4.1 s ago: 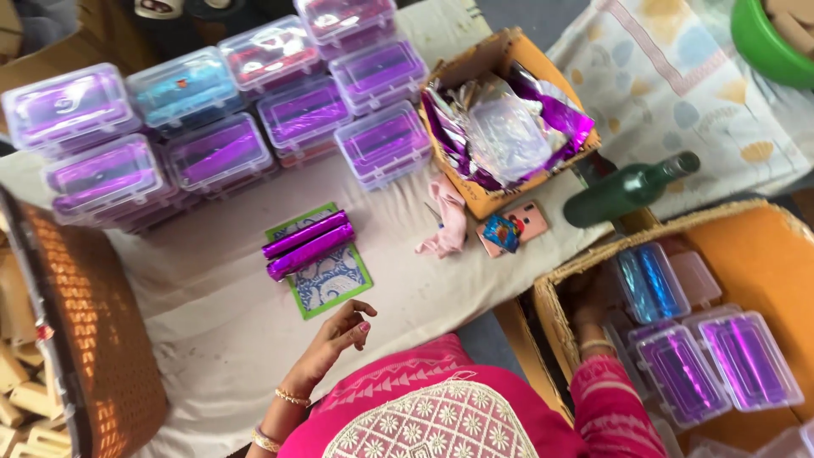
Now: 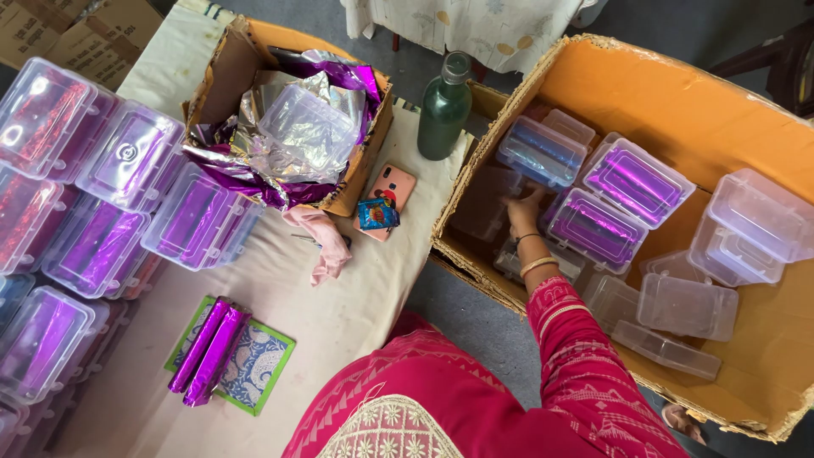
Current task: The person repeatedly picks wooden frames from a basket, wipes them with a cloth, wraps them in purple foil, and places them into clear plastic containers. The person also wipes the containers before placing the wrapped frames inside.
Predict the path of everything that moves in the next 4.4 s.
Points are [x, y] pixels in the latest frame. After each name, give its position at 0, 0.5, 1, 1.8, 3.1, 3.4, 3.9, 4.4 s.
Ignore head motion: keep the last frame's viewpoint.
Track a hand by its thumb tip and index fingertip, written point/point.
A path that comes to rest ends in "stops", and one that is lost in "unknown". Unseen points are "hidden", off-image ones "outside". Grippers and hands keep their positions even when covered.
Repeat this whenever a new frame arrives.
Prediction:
clear plastic container with hinged lid: [483, 201] [519, 191] [280, 326] [243, 383] [229, 369] [237, 380] [224, 387] [235, 391]
pink cloth: [326, 244] [326, 244] [326, 244] [219, 358] [279, 364] [273, 369] [262, 370] [296, 376]
right hand: [500, 197]/[524, 182] [543, 191]/[555, 166] [306, 296]/[295, 264] [245, 432]/[206, 398] [278, 344]/[280, 350] [266, 345]/[257, 335] [259, 381]/[246, 322] [282, 377]/[281, 329]

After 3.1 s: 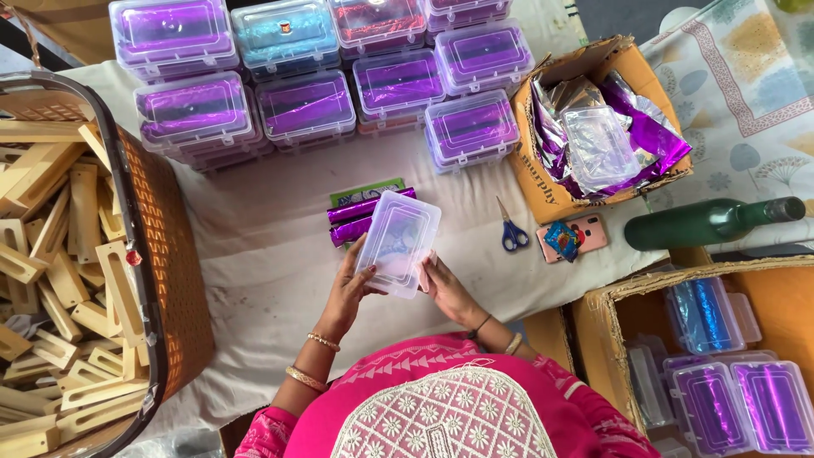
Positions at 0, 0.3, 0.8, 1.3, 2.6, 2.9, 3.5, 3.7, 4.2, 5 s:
clear plastic container with hinged lid: [399, 243] [406, 256] [409, 252] [411, 262] [396, 278] [402, 271] [385, 242] [384, 243] [374, 261] [380, 295]
pink cloth: [421, 271] [432, 270] [438, 264] [442, 289] [434, 241] [391, 245] [382, 299] [421, 253] [462, 256] [443, 300]
left hand: [374, 268]/[366, 235] [373, 274]/[376, 245] [385, 294]/[368, 239] [383, 299]/[373, 233] [362, 259]/[369, 250] [371, 255]/[377, 251] [351, 238]/[357, 235] [349, 244]/[356, 242] [331, 251]/[341, 252] [343, 277]/[350, 277]
right hand: [435, 257]/[425, 263] [450, 252]/[434, 239] [439, 271]/[445, 224] [440, 282]/[450, 249] [428, 252]/[424, 224] [387, 280]/[384, 268] [384, 307]/[384, 296] [411, 277]/[416, 270] [468, 247]/[462, 243] [432, 275]/[419, 273]

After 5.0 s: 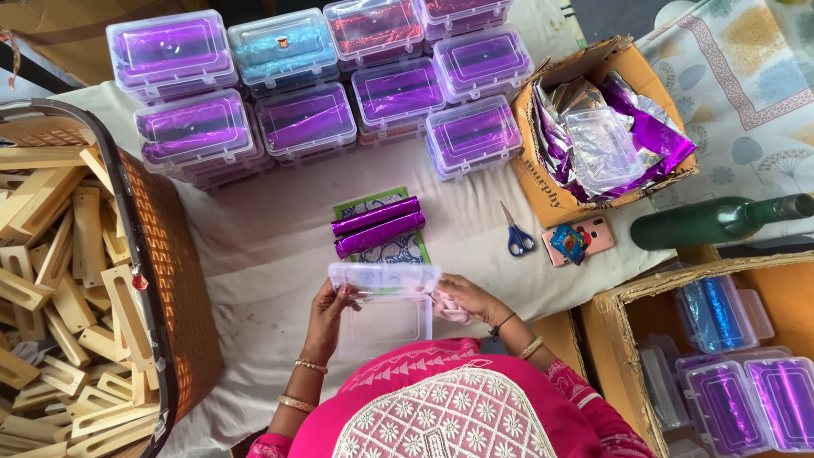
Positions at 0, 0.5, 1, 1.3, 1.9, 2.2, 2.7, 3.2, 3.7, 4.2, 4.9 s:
clear plastic container with hinged lid: [384, 303] [365, 290] [425, 288] [458, 252] [457, 258] [454, 261] [452, 262] [448, 263] [428, 252] [393, 234] [397, 235]
pink cloth: [448, 305] [526, 214] stops
purple foil-wrapped frame: [380, 233] [380, 233] [380, 233] [380, 233] [385, 229] [385, 229] [386, 228] [384, 240] [364, 272] [398, 263] [414, 242]
left hand: [346, 287]/[354, 286] [323, 289]/[330, 284] [375, 300]/[373, 280] [369, 263]/[361, 234] [372, 246]/[368, 224] [371, 244]/[368, 225] [376, 242]/[370, 225] [369, 261]/[360, 248] [345, 296]/[335, 282] [375, 287]/[368, 269] [391, 261]/[388, 246]
right hand: [436, 281]/[423, 279] [466, 236]/[472, 213] [460, 286]/[458, 266] [486, 274]/[485, 261] [484, 274]/[484, 261] [484, 274]/[483, 261] [482, 273]/[483, 259] [482, 272]/[482, 260] [464, 254]/[463, 241] [435, 233]/[433, 219] [442, 239]/[440, 225]

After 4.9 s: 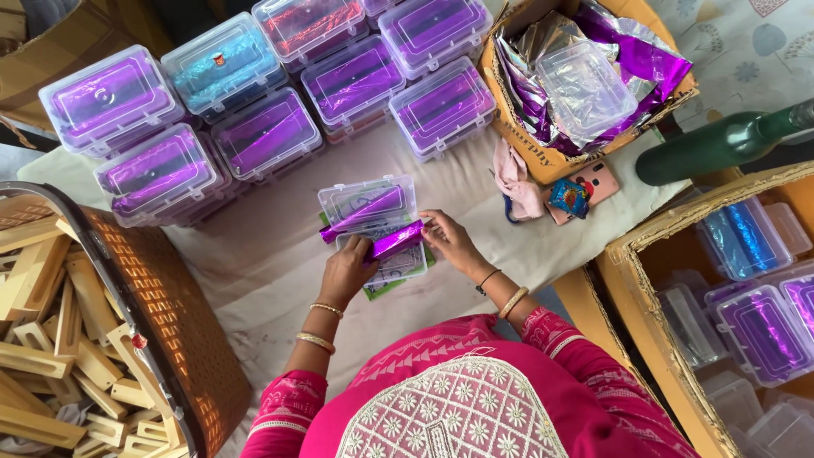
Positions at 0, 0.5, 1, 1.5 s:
right hand: [423, 230]/[421, 215] [415, 256]/[413, 216] [415, 257]/[408, 223] [404, 253]/[400, 224]

